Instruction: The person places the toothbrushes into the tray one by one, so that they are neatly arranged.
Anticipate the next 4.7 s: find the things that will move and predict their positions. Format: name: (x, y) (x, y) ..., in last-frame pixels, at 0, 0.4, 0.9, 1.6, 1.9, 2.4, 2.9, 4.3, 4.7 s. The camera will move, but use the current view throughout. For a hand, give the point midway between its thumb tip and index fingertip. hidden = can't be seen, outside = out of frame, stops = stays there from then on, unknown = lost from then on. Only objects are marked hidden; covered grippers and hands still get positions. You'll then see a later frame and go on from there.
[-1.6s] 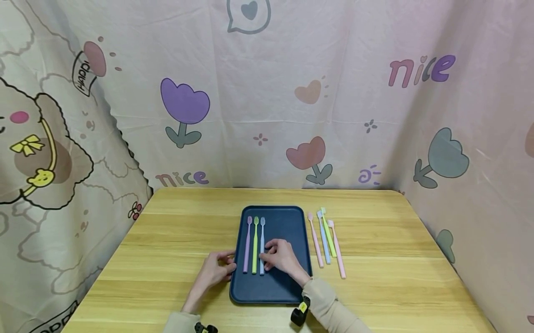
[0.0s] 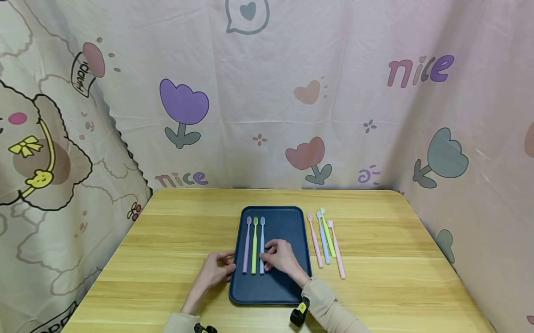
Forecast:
right hand: (255, 254) (255, 254) (255, 253) (267, 249) (277, 247) (308, 245) (334, 246) (336, 251) (336, 250)

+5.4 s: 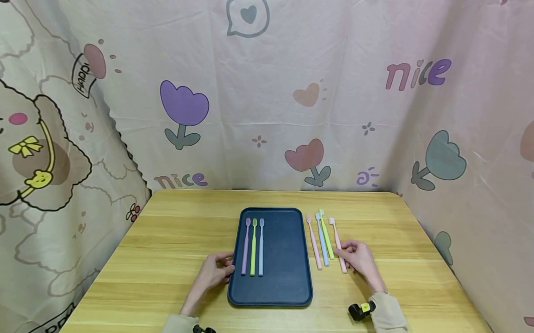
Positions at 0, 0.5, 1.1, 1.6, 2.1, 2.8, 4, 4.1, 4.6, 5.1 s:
pink toothbrush: (338, 244) (338, 244) (339, 244) (339, 242) (336, 239) (319, 241) (282, 245) (280, 245) (275, 246) (273, 245)
right hand: (334, 253) (334, 253) (336, 253) (336, 251) (331, 249) (313, 250) (275, 255) (274, 255) (268, 255) (265, 255)

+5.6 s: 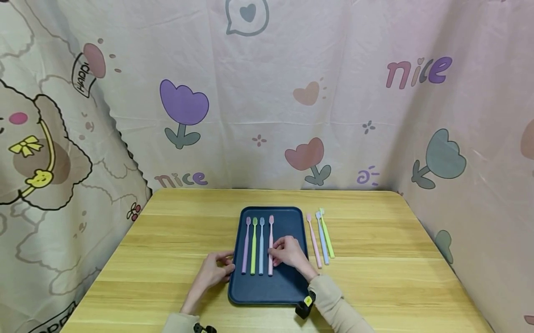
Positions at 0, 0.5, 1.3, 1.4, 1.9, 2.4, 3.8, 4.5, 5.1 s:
right hand: (264, 254) (263, 253) (263, 253) (263, 253) (263, 253) (263, 253) (264, 252) (323, 234) (326, 241)

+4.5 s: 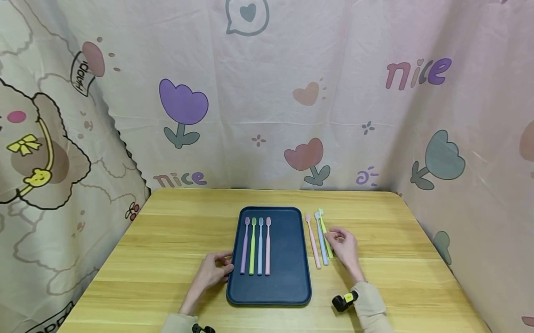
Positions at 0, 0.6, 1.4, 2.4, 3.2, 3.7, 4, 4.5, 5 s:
lime green toothbrush: (326, 234) (327, 237) (330, 243) (332, 243) (329, 239) (318, 238) (307, 242) (295, 243) (287, 244)
right hand: (322, 234) (325, 241) (326, 248) (328, 248) (325, 244) (312, 248) (302, 252) (288, 251) (279, 254)

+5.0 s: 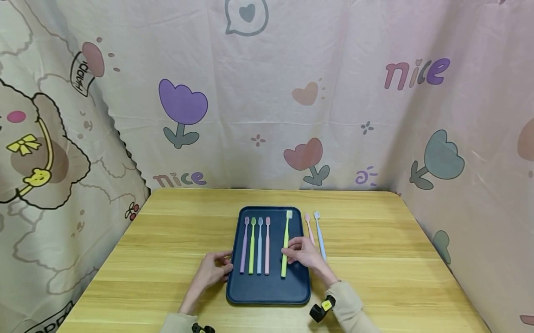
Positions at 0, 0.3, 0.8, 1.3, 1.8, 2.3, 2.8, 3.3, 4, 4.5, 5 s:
lime green toothbrush: (286, 243) (283, 244) (281, 244) (279, 245) stops

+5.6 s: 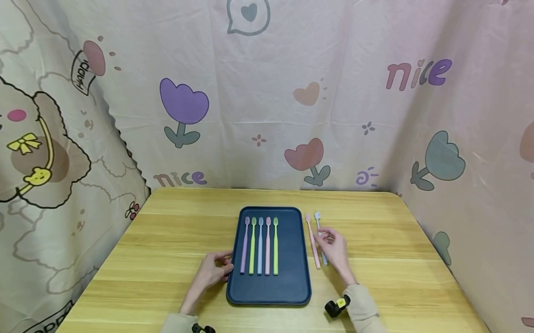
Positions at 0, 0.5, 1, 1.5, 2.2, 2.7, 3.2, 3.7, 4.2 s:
light blue toothbrush: (321, 239) (321, 238) (322, 238) (323, 241) (323, 242) (325, 241) (325, 241) (321, 240) (311, 241)
right hand: (311, 235) (318, 239) (318, 242) (318, 245) (320, 246) (321, 246) (320, 245) (315, 246) (305, 250)

